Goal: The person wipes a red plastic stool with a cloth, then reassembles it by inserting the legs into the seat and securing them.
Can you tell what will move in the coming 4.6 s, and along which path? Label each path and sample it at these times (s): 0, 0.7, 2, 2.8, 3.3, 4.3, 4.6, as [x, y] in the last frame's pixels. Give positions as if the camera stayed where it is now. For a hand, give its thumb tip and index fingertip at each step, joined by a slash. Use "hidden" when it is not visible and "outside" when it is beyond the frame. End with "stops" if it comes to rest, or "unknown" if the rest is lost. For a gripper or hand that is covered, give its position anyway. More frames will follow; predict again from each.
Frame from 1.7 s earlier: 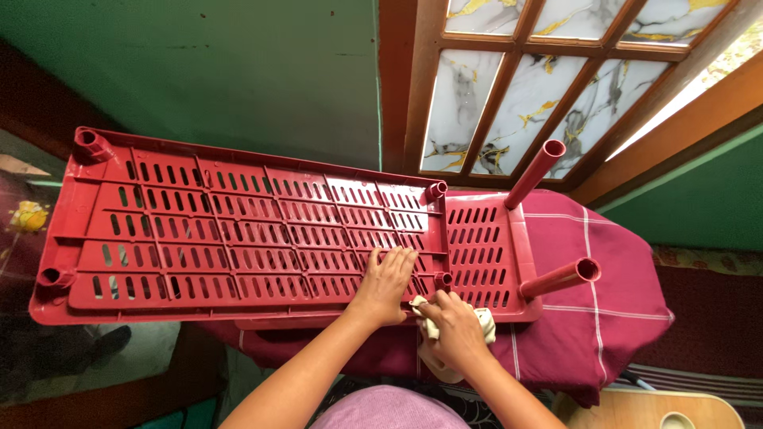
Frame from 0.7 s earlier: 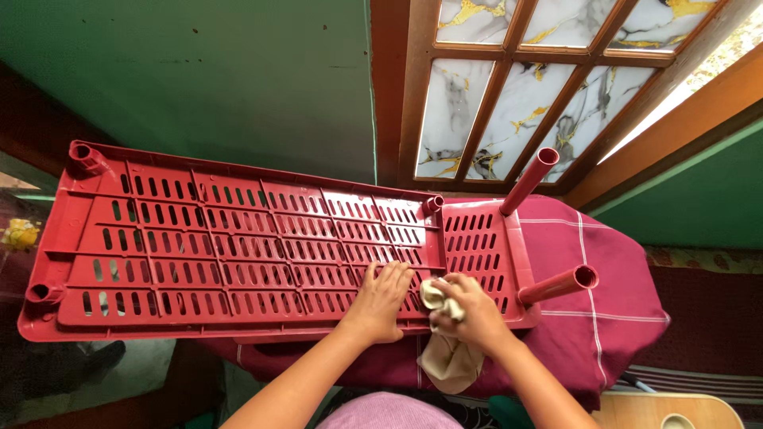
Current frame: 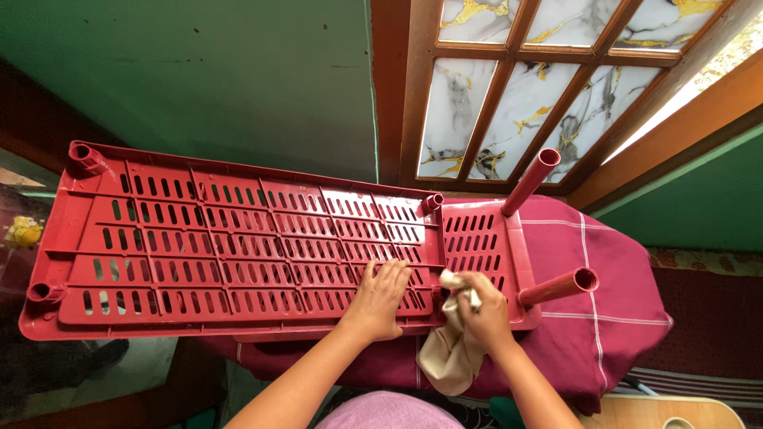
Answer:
cream cloth: [453, 343] [471, 334] [467, 313] [470, 311] [470, 290] [467, 283] [470, 291]
red slotted plastic panel: [242, 248] [243, 260] [251, 270] [248, 269] [251, 267] [252, 273] [251, 275]
left hand: [397, 330]/[406, 268] [399, 339]/[408, 278] [404, 351]/[413, 288] [402, 352]/[410, 286] [404, 354]/[412, 286] stops
right hand: [461, 290]/[455, 275] [475, 260]/[470, 262] [446, 247]/[447, 242] [426, 255]/[423, 232] [436, 225]/[441, 212] [454, 230]/[463, 221] [444, 230]/[449, 219]

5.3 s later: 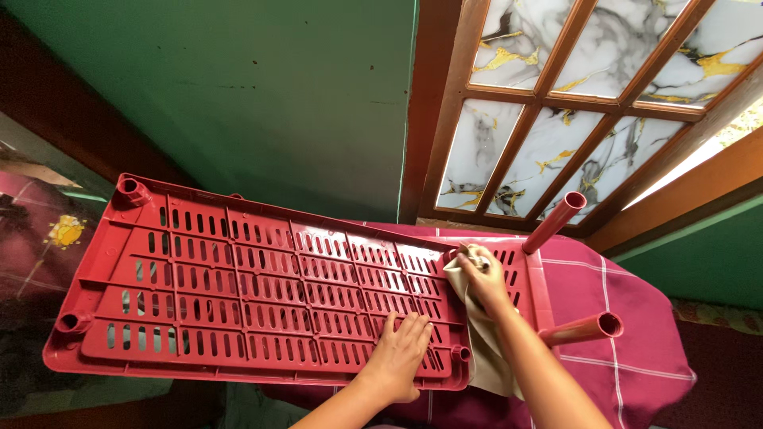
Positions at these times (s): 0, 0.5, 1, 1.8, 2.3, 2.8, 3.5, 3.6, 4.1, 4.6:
cream cloth: [483, 331] [480, 328] [481, 339] [490, 354] [497, 329] outside [617, 345] [606, 345] [597, 373] [597, 373]
red slotted plastic panel: [269, 290] [264, 293] [262, 293] [266, 292] [281, 277] [281, 277] [281, 277] [281, 277] [272, 285] [315, 289]
left hand: [413, 390]/[425, 323] [415, 390]/[425, 322] [414, 391]/[423, 322] [414, 389]/[424, 321] [491, 367]/[493, 317] outside/[617, 382] [614, 400]/[623, 354] [594, 408]/[607, 374] [394, 409]/[402, 405] [307, 369]/[301, 353]
right hand: [461, 257]/[465, 248] [433, 272]/[442, 261] [445, 285]/[456, 280] [455, 310]/[455, 299] [488, 332]/[514, 311] [586, 427]/outside [615, 360]/[633, 353] [612, 356]/[634, 344] [407, 391]/[415, 362] [323, 390]/[325, 385]

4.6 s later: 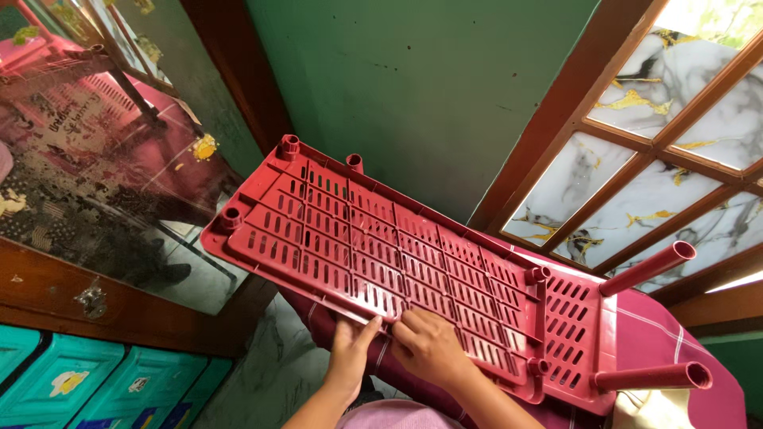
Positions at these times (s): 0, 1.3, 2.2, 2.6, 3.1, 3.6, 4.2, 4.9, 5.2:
red slotted plastic panel: [376, 265] [577, 261] [508, 213] [500, 226] [497, 226] [489, 216] [494, 184] [490, 181] [489, 174]
red plastic shelf with four legs: [566, 334] [566, 334] [566, 334] [566, 334] [566, 334] [435, 323] [447, 306] stops
left hand: [377, 321]/[371, 308] [462, 350]/[486, 337] [384, 276]/[402, 268] [384, 281]/[399, 276] [390, 280]/[387, 260] [278, 249]/[292, 233] [294, 211]/[309, 204] [293, 219]/[291, 196] [294, 215]/[295, 195]
right hand: [395, 340]/[401, 336] [537, 333]/[553, 319] [450, 274]/[464, 251] [434, 293]/[430, 284] [286, 277]/[260, 232] [276, 252]/[268, 214] [290, 203]/[271, 168] [280, 218]/[260, 180] [281, 218]/[254, 175]

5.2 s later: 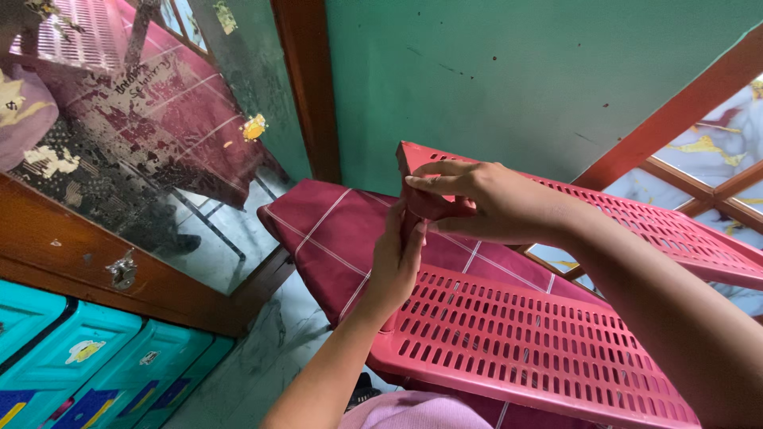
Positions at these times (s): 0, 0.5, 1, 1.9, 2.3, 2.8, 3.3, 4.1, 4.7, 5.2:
red slotted plastic panel: [584, 214] [587, 221] [590, 220] [558, 240] [549, 249] [555, 254] [547, 264] [641, 306] [747, 310] [753, 309]
red plastic shelf with four legs: [525, 343] [526, 344] [525, 341] [503, 346] [510, 357] [510, 357] [510, 357] [521, 368] [534, 361] [494, 358]
left hand: [419, 224]/[417, 202] [451, 229]/[426, 180] [450, 220]/[429, 181] [398, 254]/[391, 238] [419, 298]/[382, 262] [569, 328]/[580, 292] [601, 345]/[610, 307] [703, 377]/[751, 368] outside outside
right hand: [434, 229]/[408, 179] [455, 241]/[433, 182] [454, 214]/[436, 180] [550, 299]/[560, 266] [565, 292]/[559, 276] [568, 310]/[569, 286] [660, 321]/[659, 293] outside outside outside

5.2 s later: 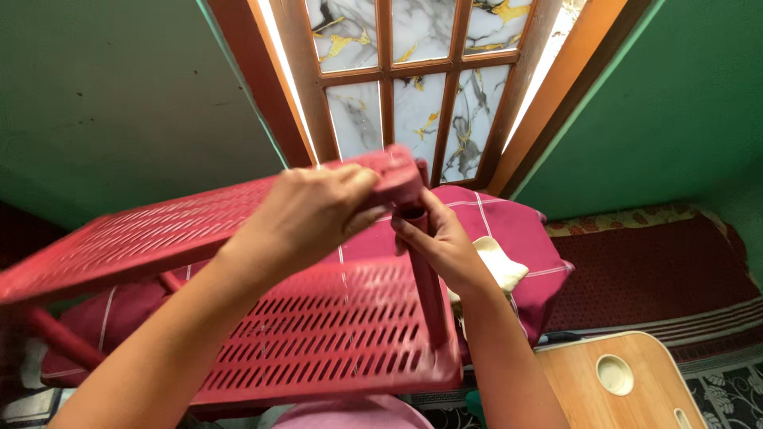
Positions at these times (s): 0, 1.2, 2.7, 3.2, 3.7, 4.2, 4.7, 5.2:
red slotted plastic panel: [203, 226] [240, 204] [207, 197] [241, 178] [259, 190] [172, 104] outside [189, 73]
red plastic shelf with four legs: [298, 334] [280, 338] [253, 351] [226, 325] [238, 325] [323, 245] [376, 195] [239, 221]
left hand: [384, 210]/[358, 192] [427, 206]/[413, 196] [371, 207]/[356, 186] [300, 398]/[321, 295] [311, 358]/[306, 346] [240, 262]/[211, 248] [150, 261]/[112, 249] [55, 315]/[58, 273]
right hand: [399, 222]/[395, 201] [459, 219]/[432, 231] [429, 190]/[387, 211] [413, 186]/[390, 194] [483, 240]/[465, 240] [396, 319]/[403, 253] [405, 238]/[411, 218] [285, 220]/[298, 207]

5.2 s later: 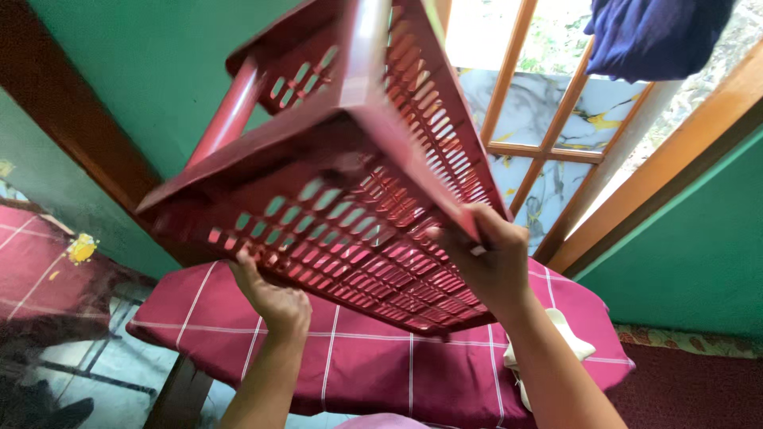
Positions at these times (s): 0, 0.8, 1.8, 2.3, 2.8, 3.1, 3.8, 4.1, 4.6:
red slotted plastic panel: [405, 119] [382, 232] [364, 252] [360, 246] [359, 247] [357, 247] [360, 247] [360, 247] [382, 249]
red plastic shelf with four legs: [340, 232] [421, 340] [340, 376] [276, 401] [265, 407] [266, 406] [269, 406] [270, 406] [298, 400]
left hand: [246, 257]/[242, 230] [314, 393]/[332, 404] [261, 290]/[232, 270] [248, 296]/[234, 284] [255, 299]/[241, 285] [256, 298]/[247, 284] [257, 295]/[259, 287] [257, 290]/[257, 286] [258, 292]/[238, 291]
right hand: [437, 233]/[449, 225] [350, 343]/[354, 333] [237, 267]/[233, 247] [228, 263]/[239, 258] [227, 261]/[237, 256] [225, 264]/[236, 259] [235, 302]/[242, 260] [236, 297]/[242, 260] [263, 280]/[261, 248]

